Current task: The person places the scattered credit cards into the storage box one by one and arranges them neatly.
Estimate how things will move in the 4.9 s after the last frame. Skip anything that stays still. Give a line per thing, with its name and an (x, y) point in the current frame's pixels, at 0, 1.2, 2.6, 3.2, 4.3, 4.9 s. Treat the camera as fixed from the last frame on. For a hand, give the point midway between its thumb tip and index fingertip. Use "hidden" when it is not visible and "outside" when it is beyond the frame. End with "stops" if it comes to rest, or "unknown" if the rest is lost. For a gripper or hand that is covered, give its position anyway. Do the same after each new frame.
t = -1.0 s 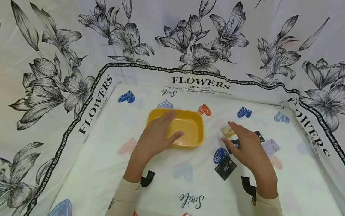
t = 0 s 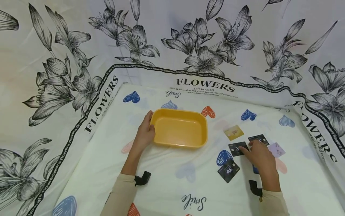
black VIP card: (239, 149) (220, 125) (167, 126) stops
right hand: (243, 148) (227, 125) (171, 125) (170, 126) (202, 112) (239, 130)

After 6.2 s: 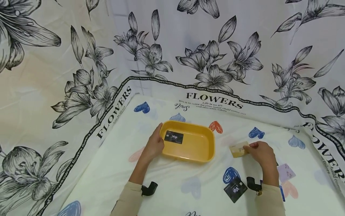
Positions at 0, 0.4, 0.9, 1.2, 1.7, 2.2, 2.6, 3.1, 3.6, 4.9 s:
gold card: (239, 149) (241, 149) (243, 149) (242, 146) (237, 141) (220, 137) (208, 136) (196, 137) (193, 138) (192, 139)
right hand: (246, 148) (248, 147) (250, 148) (249, 146) (244, 139) (227, 132) (213, 133) (200, 134) (197, 135) (196, 139)

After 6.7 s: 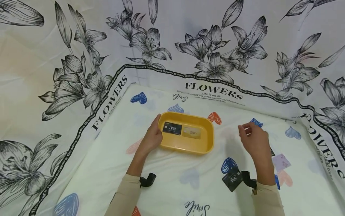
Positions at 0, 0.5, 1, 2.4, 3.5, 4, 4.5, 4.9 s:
black VIP card: (272, 152) (272, 152) (261, 152) (260, 149) (223, 131) (197, 131) (184, 134) (175, 137)
right hand: (238, 127) (266, 143) (265, 151) (267, 145) (232, 127) (204, 128) (187, 131) (178, 134)

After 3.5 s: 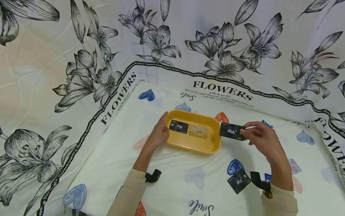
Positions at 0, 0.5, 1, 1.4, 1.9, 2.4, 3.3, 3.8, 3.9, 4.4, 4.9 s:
black VIP card: (232, 131) (205, 130) (191, 133) (182, 136) (177, 137) stops
right hand: (240, 128) (211, 127) (194, 130) (185, 133) (181, 135) (179, 137) (180, 136) (200, 130) (209, 131) (239, 161) (238, 176)

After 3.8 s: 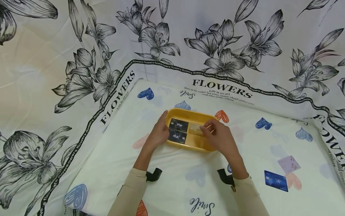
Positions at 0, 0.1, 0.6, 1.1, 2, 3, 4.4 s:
black VIP card: (241, 179) (241, 179) (241, 179) (244, 180) (243, 178) (241, 162) (207, 137)
right hand: (200, 129) (209, 130) (239, 159) (238, 174) (240, 171) (242, 159) (208, 134)

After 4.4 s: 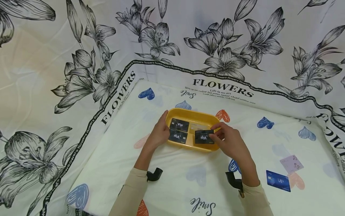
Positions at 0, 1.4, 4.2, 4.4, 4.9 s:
black VIP card: (205, 137) (197, 141) stops
lilac card: (292, 164) (292, 164) (286, 164) (282, 162) (271, 159)
right hand: (208, 134) (201, 138) (288, 168) (284, 167) (276, 162)

